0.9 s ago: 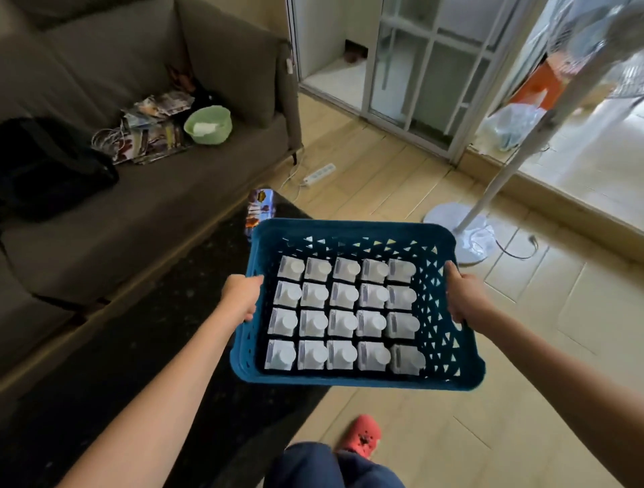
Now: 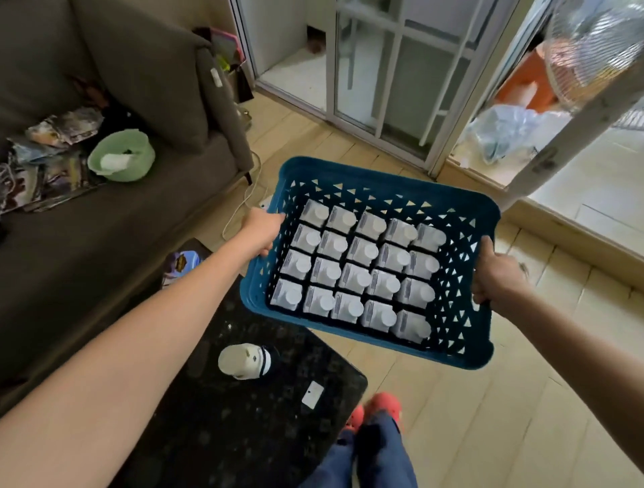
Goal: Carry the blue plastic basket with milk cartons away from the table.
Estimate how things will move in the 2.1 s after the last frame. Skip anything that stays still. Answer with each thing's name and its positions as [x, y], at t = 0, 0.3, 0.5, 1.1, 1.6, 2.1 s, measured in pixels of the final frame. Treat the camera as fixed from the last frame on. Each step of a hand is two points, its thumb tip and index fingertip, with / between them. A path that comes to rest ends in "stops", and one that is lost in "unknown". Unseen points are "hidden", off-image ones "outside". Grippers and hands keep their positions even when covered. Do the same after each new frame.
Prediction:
blue plastic basket with milk cartons: [368, 263] [364, 263] [360, 278] [351, 301] [348, 307] [345, 315]
left hand: [283, 213]/[274, 217] [304, 215]/[295, 222] [312, 234]/[304, 241] [313, 267]/[311, 273] [311, 276]/[309, 280] [309, 282]/[307, 289]
right hand: [484, 235]/[476, 268] [449, 253]/[439, 278] [429, 272]/[420, 291] [401, 303]/[391, 317] [393, 311]/[383, 323] [389, 323]/[378, 334]

